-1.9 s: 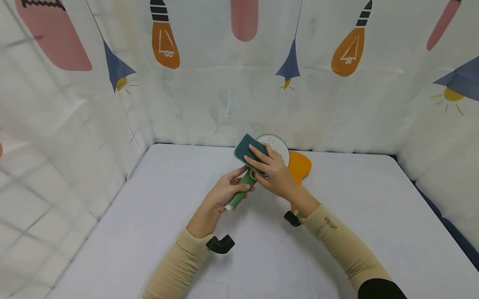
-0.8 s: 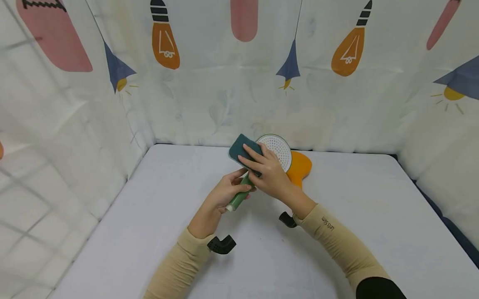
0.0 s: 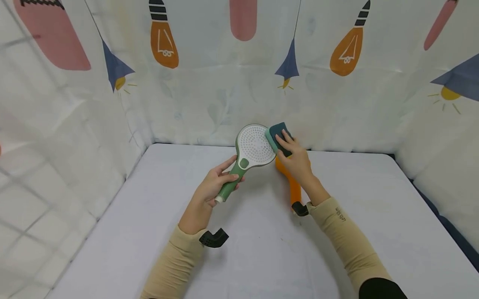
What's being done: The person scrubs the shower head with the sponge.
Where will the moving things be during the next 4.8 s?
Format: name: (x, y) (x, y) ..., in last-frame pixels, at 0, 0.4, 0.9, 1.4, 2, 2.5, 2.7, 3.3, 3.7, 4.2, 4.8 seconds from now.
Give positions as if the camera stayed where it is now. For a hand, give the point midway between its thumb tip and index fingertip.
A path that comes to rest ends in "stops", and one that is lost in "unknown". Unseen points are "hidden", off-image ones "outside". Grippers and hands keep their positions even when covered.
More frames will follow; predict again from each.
green shower head: (248, 158) (243, 156) (243, 155) (245, 156) (246, 157) (247, 159) (247, 159) (255, 166) (256, 167) (252, 162) (249, 162)
teal sponge: (279, 139) (267, 147) (252, 150) (257, 148) (258, 147) (263, 144) (265, 143) (259, 141) (256, 138) (278, 138) (271, 149)
left hand: (231, 166) (227, 164) (226, 163) (229, 164) (230, 165) (231, 166) (232, 167) (240, 174) (242, 175) (236, 171) (233, 169)
right hand: (271, 143) (258, 154) (243, 161) (247, 160) (248, 159) (253, 153) (257, 149) (250, 150) (247, 147) (270, 143) (262, 155)

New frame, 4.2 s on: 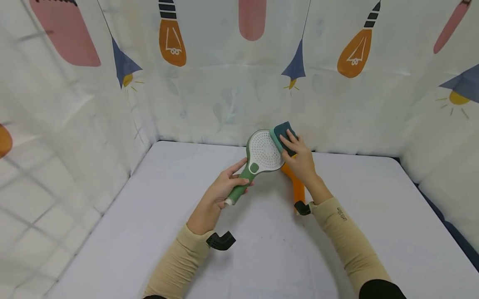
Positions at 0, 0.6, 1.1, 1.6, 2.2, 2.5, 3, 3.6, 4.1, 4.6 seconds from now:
green shower head: (257, 162) (254, 161) (252, 162) (249, 159) (250, 157) (249, 156) (250, 156) (246, 155) (243, 153) (230, 154)
teal sponge: (284, 139) (276, 149) (252, 161) (263, 154) (278, 147) (269, 156) (289, 145) (289, 148) (285, 149) (279, 152)
left hand: (241, 170) (239, 168) (239, 169) (234, 165) stops
right hand: (276, 143) (267, 155) (245, 171) (256, 162) (270, 156) (261, 169) (282, 152) (282, 154) (279, 156) (274, 160)

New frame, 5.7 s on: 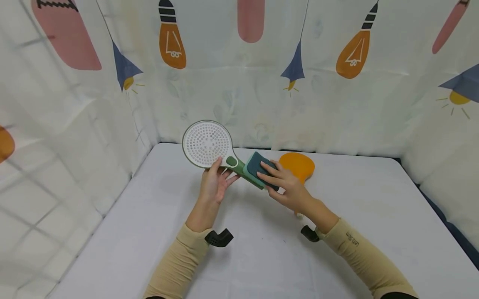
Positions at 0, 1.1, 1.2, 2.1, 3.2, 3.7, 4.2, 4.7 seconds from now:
green shower head: (222, 154) (220, 154) (216, 152) (222, 154) (222, 153) (218, 152) (209, 149) (222, 154)
teal sponge: (262, 170) (247, 174) (250, 174) (242, 169) (248, 162) (248, 174) (259, 173) (248, 167)
left hand: (214, 155) (210, 154) (206, 153) (212, 155) (214, 153) (208, 152) (199, 149) (213, 154)
right hand: (255, 183) (241, 189) (245, 189) (236, 185) (241, 176) (242, 191) (253, 188) (240, 180)

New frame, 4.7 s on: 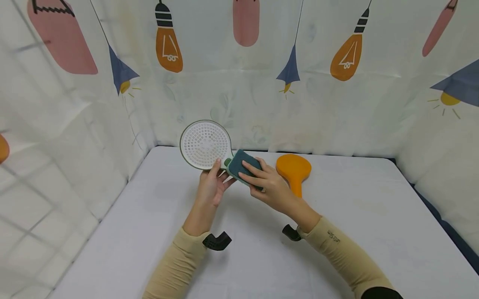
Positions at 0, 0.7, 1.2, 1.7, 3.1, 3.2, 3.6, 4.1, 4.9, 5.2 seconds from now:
green shower head: (219, 156) (218, 156) (224, 157) (217, 154) (209, 153) (209, 153) (208, 158) (207, 156) stops
teal sponge: (245, 169) (259, 170) (244, 171) (255, 173) (248, 180) (248, 180) (242, 189) (249, 179) stops
right hand: (238, 182) (252, 181) (238, 189) (248, 187) (244, 194) (243, 194) (239, 203) (245, 192) stops

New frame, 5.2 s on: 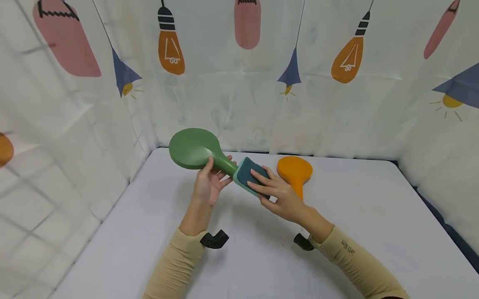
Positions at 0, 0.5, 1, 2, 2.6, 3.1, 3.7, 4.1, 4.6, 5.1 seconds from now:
green shower head: (209, 156) (221, 160) (212, 156) (210, 155) (215, 156) (212, 154) (221, 158) (215, 155) (221, 156) (220, 157)
teal sponge: (251, 177) (246, 173) (254, 177) (258, 177) (241, 181) (257, 179) (247, 169) (248, 182) (249, 174) (246, 175)
left hand: (207, 155) (222, 162) (210, 155) (206, 154) (214, 158) (209, 153) (220, 160) (212, 157) (219, 160) (218, 161)
right hand: (246, 191) (239, 193) (250, 191) (254, 181) (236, 199) (252, 193) (241, 182) (244, 196) (243, 189) (240, 192)

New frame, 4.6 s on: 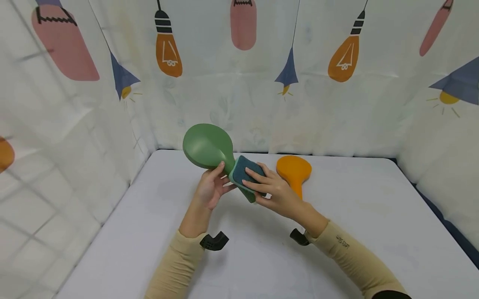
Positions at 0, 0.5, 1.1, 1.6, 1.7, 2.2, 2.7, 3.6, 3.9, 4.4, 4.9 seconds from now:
green shower head: (219, 156) (219, 157) (209, 155) (219, 155) (216, 155) (210, 155) (213, 156) (212, 156) (210, 154) (204, 153) (200, 157)
teal sponge: (248, 174) (245, 175) (250, 185) (239, 185) (238, 193) (246, 194) (243, 188) (265, 174) (274, 169) (289, 165) (303, 160)
left hand: (217, 161) (217, 162) (206, 156) (216, 159) (214, 158) (214, 161) (216, 162) (212, 160) (209, 161) (205, 165) (199, 167)
right hand: (242, 189) (239, 192) (245, 201) (235, 203) (236, 210) (244, 212) (237, 204) (252, 181) (262, 176) (278, 171) (292, 164)

